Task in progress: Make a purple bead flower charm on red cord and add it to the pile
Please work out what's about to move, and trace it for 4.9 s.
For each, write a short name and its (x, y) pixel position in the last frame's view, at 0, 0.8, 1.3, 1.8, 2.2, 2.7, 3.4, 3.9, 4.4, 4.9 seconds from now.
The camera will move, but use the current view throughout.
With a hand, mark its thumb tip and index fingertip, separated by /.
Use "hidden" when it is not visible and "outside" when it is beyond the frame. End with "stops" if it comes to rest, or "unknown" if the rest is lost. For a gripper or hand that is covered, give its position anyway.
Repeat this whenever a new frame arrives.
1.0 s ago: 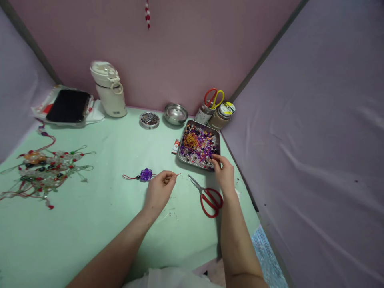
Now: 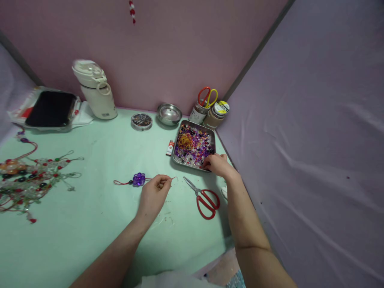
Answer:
orange cord bundle: (185, 141) (185, 141) (185, 141) (185, 141) (184, 141) (205, 146) stops
round purple bead: hidden hidden hidden hidden hidden hidden hidden (189, 144) (182, 171) (177, 174)
tiny spacer bead: (203, 166) (175, 172) (172, 175) hidden hidden hidden hidden hidden hidden hidden
right hand: (209, 167)/(206, 170) (176, 175)/(178, 169) (174, 177)/(176, 172) (202, 162)/(200, 161) (182, 148)/(176, 149) (210, 145)/(205, 145) (191, 145)/(188, 146) (190, 145)/(189, 143) (182, 174)/(181, 169) (177, 177)/(176, 173)

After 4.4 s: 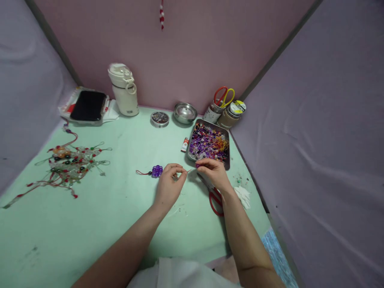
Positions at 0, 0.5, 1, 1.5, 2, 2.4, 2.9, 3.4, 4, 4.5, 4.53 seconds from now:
round purple bead: (197, 166) (192, 169) (192, 170) (191, 170) (190, 171) stops
left hand: (184, 172)/(186, 174) (184, 172)/(186, 175) (183, 173)/(186, 175) (184, 173)/(186, 176) (185, 173)/(187, 176) (188, 175)/(187, 173) (193, 178)/(194, 174) (191, 174)/(193, 176) (186, 172)/(187, 173) (179, 170)/(184, 160) (181, 170)/(185, 160)
right hand: (197, 168)/(196, 164) (192, 171)/(191, 167) (192, 172)/(191, 168) (191, 173)/(190, 169) stops

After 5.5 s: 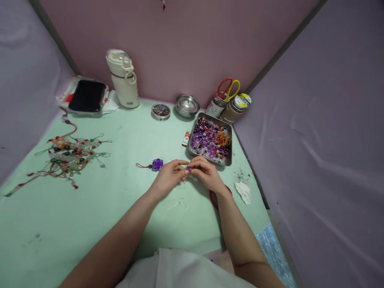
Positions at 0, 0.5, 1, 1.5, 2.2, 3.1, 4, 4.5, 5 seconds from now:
round purple bead: (190, 168) (186, 164) (183, 162) (181, 161) (182, 162) (182, 163) (183, 163) (185, 165) (185, 165)
left hand: (190, 172)/(190, 165) (187, 167)/(187, 169) (185, 166)/(185, 166) (184, 164)/(183, 164) (184, 164)/(183, 164) (183, 165)/(183, 164) (183, 165)/(184, 165) stops
right hand: (191, 170)/(188, 168) (187, 165)/(188, 162) (186, 163)/(186, 165) (191, 161)/(192, 163) (191, 162)/(188, 163) (189, 163)/(188, 163) stops

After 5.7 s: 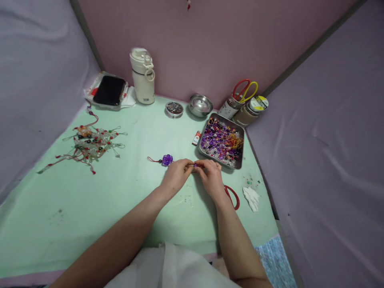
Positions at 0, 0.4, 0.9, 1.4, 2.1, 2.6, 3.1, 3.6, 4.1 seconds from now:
purple flower charm on red cord: (167, 160) (167, 160) (164, 159) (165, 160) (165, 160) (175, 164) (172, 164) (170, 164) (167, 163)
round purple bead: (196, 165) (196, 165) (198, 163) (197, 163) (186, 163) (178, 164) (174, 165) (172, 166) hidden
left hand: (191, 167)/(195, 165) (191, 163)/(194, 165) (181, 157)/(184, 157) (194, 162)/(195, 162) (192, 167)/(198, 165) (179, 166)/(180, 165) (176, 165)/(177, 165) (172, 169)/(178, 153) (159, 160)/(163, 162)
right hand: (197, 165)/(194, 165) (196, 166)/(194, 165) (197, 166)/(198, 163) (196, 164)/(197, 164) (197, 164)/(195, 163) (213, 172)/(212, 172) (219, 184)/(222, 181) (177, 168)/(178, 167) (180, 163)/(178, 166)

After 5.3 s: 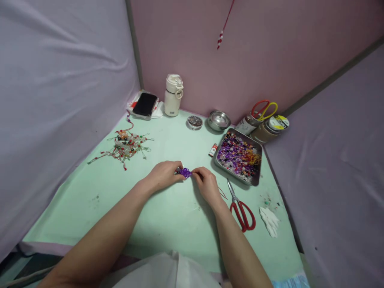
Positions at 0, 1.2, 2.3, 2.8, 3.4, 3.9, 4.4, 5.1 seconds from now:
purple flower charm on red cord: (185, 173) (186, 179) (187, 182) (186, 181) (186, 183) (184, 180) (180, 173) (185, 178)
left hand: (185, 177)/(182, 171) (195, 174)/(194, 175) (195, 176)/(194, 180) (192, 176)/(193, 177) (195, 177)/(194, 181) (193, 174)/(191, 177) (191, 172)/(189, 175) (192, 180)/(195, 183)
right hand: (194, 173)/(191, 175) (201, 174)/(200, 172) (200, 174)/(200, 180) (199, 178)/(199, 181) (199, 175)/(199, 179) (198, 178)/(199, 177) (197, 178)/(195, 179) (196, 177)/(199, 180)

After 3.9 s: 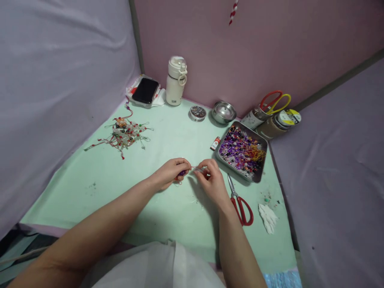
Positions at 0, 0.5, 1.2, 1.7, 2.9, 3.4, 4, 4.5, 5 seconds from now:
purple flower charm on red cord: (182, 173) (178, 165) (184, 170) (184, 170) (182, 167) (180, 165) (178, 172) (177, 170) (175, 160)
left hand: (192, 167)/(189, 170) (190, 165)/(188, 167) (191, 173)/(194, 176) (192, 172)/(194, 174) (193, 170)/(193, 172) (193, 169)/(193, 171) (190, 166)/(189, 169) (189, 162)/(188, 166) (188, 160)/(188, 161)
right hand: (197, 171)/(198, 170) (196, 171)/(194, 173) (195, 171)/(198, 174) (194, 171)/(195, 174) (198, 167)/(197, 169) (198, 168)/(198, 167) (189, 176)/(181, 173) (184, 181)/(180, 179) (186, 176)/(187, 184)

